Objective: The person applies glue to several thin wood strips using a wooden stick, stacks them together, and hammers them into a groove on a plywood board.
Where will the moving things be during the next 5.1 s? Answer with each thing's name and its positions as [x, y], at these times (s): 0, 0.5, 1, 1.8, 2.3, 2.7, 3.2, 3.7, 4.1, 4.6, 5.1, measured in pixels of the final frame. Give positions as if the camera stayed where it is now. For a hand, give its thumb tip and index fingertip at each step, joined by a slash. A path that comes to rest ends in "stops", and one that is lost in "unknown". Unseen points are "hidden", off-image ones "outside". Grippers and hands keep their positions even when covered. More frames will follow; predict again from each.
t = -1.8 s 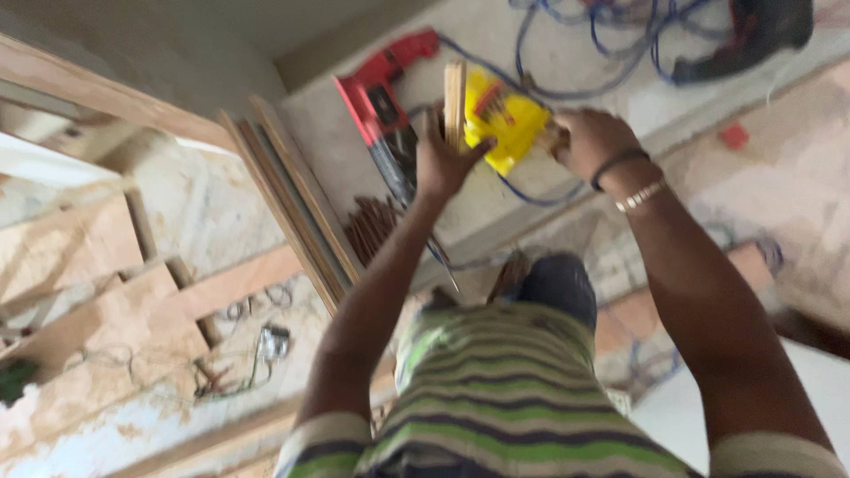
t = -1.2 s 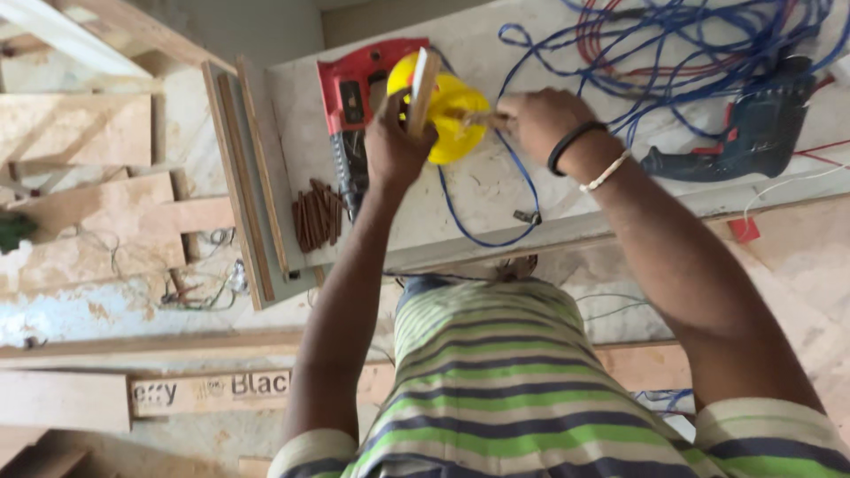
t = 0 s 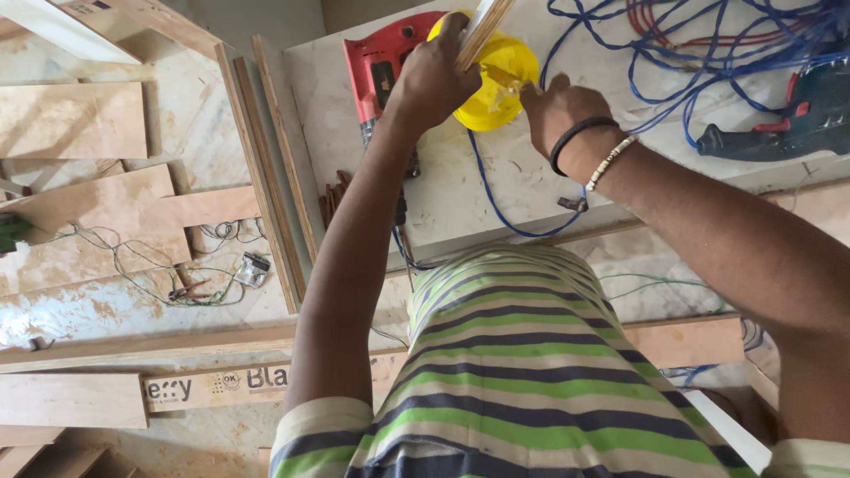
yellow plastic glue tub: [491, 77] [476, 85] [474, 83] [473, 74] [474, 70] [505, 85] [488, 92] [501, 64] stops
short plywood strip with one white face: [482, 29] [439, 48] [421, 62] [419, 59] [417, 85] [445, 88] [422, 61] [407, 106] [405, 151] [388, 171] [380, 171]
wooden glue applicator stick: [523, 89] [514, 131] [485, 154] [497, 141] [541, 133] [572, 114] [613, 51] [582, 106] [508, 164] [461, 170] [466, 168]
left hand: [473, 70]/[464, 21] [450, 78]/[428, 36] [439, 75]/[417, 44] [436, 85]/[415, 67] [432, 83]/[421, 81] [457, 93]/[440, 79] [436, 98]/[410, 57] [419, 93]/[416, 92] [371, 135]/[418, 121] [351, 162]/[397, 147] [339, 162]/[384, 140]
right hand: [543, 114]/[536, 93] [510, 133]/[507, 131] [490, 140]/[467, 130] [509, 138]/[490, 119] [578, 159]/[548, 133] [626, 146]/[588, 126] [656, 119]/[609, 79] [616, 170]/[597, 148] [540, 209]/[524, 177] [504, 219]/[491, 176] [501, 216]/[483, 186]

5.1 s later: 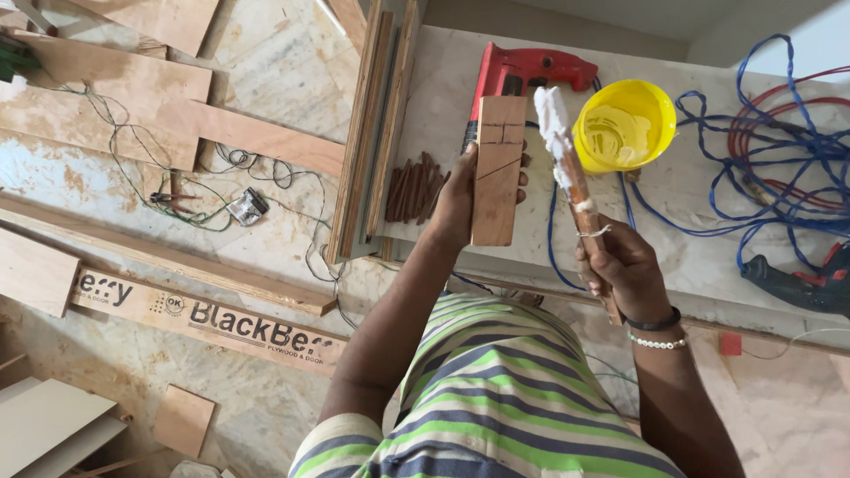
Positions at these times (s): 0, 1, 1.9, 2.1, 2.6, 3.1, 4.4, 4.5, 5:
short plywood strip with one white face: [498, 170] [488, 145] [493, 145] [503, 158] [484, 186] [484, 198] [400, 348] [404, 353] [440, 340]
wooden glue applicator stick: [580, 202] [541, 213] [540, 222] [548, 194] [525, 201] [565, 258] [380, 268] [380, 274] [429, 279]
left hand: [468, 146]/[514, 145] [458, 128]/[494, 123] [467, 131]/[502, 128] [475, 140]/[510, 146] [455, 169]/[490, 170] [452, 186]/[482, 172] [379, 318]/[412, 320] [381, 323]/[414, 322] [465, 374]/[430, 341]
right hand: [598, 256]/[584, 223] [559, 271]/[566, 234] [564, 281]/[567, 245] [562, 255]/[573, 220] [547, 264]/[552, 231] [595, 310]/[596, 277] [404, 348]/[379, 284] [409, 353]/[378, 292] [457, 343]/[431, 292]

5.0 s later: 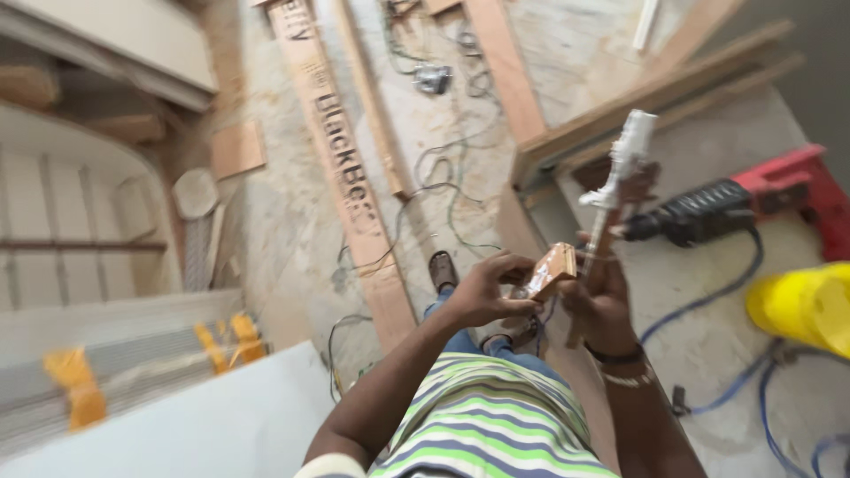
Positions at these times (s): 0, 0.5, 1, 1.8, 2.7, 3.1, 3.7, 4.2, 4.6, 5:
short plywood strip with one white face: [550, 272] [501, 262] [507, 270] [632, 283] [792, 304] [814, 299] [826, 291] [799, 288] [802, 284] [787, 285]
wooden glue applicator stick: [604, 226] [645, 287] [644, 301] outside outside outside outside outside outside outside
left hand: [539, 310]/[535, 267] [494, 264]/[502, 243] [503, 270]/[508, 253] [639, 295]/[636, 263] [814, 317]/[796, 292] [841, 309]/[814, 287] [843, 308]/[818, 280] [821, 305]/[795, 277] [816, 304]/[802, 275] [811, 299]/[790, 275]
right hand: [567, 285]/[584, 238] [628, 327]/[629, 306] [646, 345]/[643, 330] [831, 446]/[831, 449] outside outside outside outside outside outside

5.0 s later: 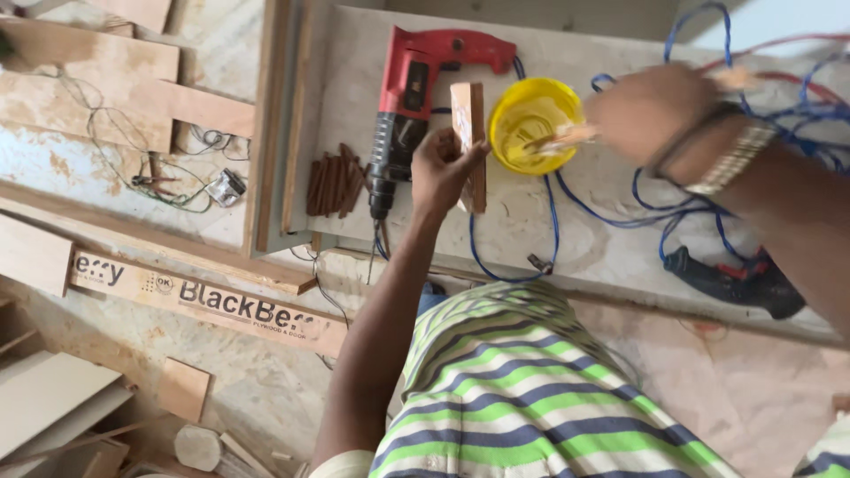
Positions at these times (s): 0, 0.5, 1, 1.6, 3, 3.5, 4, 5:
short plywood strip with one white face: [469, 146] [432, 193] [402, 220] [390, 231] [386, 245] [370, 250] [380, 251] [260, 332]
wooden glue applicator stick: [624, 114] [531, 196] [476, 214] [469, 231] [439, 213] [427, 224] [429, 222] [333, 320]
left hand: [485, 143]/[466, 133] [408, 195]/[433, 181] [371, 223]/[410, 205] [377, 229]/[397, 221] [384, 245]/[389, 235] [365, 255]/[368, 243] [384, 258]/[375, 243] [245, 339]/[263, 323]
right hand: [605, 125]/[613, 126] [559, 248]/[559, 216] [509, 254]/[507, 226] [508, 268]/[488, 241] [451, 250]/[451, 235] [435, 290]/[442, 243] [440, 276]/[444, 242] [359, 348]/[342, 336]

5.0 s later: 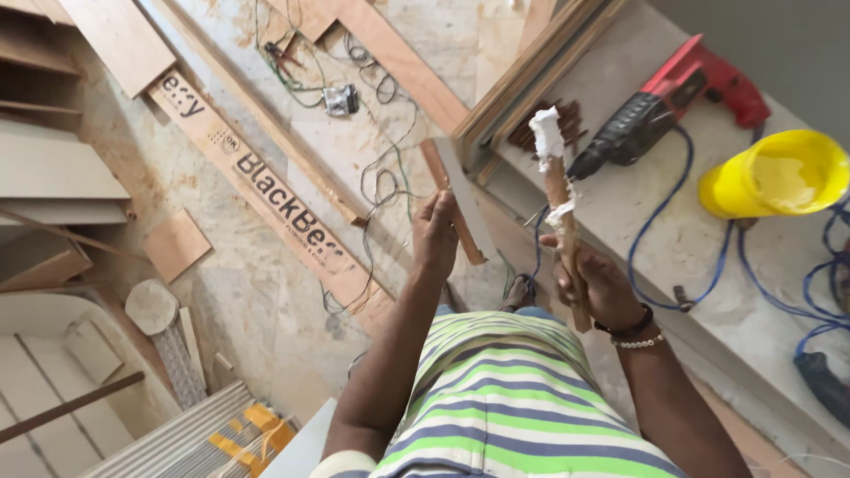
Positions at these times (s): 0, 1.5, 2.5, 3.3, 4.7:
short plywood strip with one white face: [457, 199] [467, 194] [641, 195] [793, 157] [799, 157]
wooden glue applicator stick: [562, 219] [507, 290] [794, 237] outside outside
left hand: [445, 196]/[461, 195] [450, 181]/[479, 187] [637, 181]/[642, 194] [817, 151]/[788, 142] [823, 158]/[787, 144]
right hand: [589, 251]/[542, 241] [515, 335]/[521, 315] [796, 292]/[789, 260] outside outside/[831, 182]

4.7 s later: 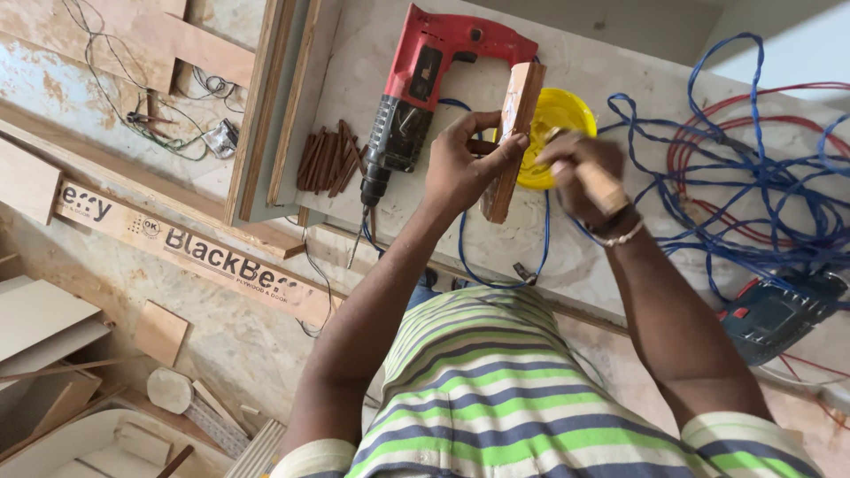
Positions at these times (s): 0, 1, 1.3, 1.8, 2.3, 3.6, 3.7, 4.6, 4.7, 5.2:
yellow plastic glue tub: [552, 130] [552, 130] [552, 130] [552, 130] [530, 137] outside outside outside outside outside
short plywood strip with one white face: [513, 141] [451, 212] [425, 200] [387, 224] [305, 264] [36, 269] [2, 230] outside outside outside
wooden glue applicator stick: [590, 177] [631, 286] [604, 296] [621, 139] [570, 135] outside outside outside outside outside
left hand: [523, 143]/[506, 123] [416, 201]/[463, 188] [389, 193]/[428, 177] [357, 227]/[386, 204] [281, 264]/[309, 249] [18, 284]/[32, 263] outside outside outside outside
right hand: [555, 164]/[546, 161] [684, 305]/[665, 298] [664, 311]/[640, 315] [618, 133]/[616, 129] [555, 151]/[567, 133] outside outside outside outside outside

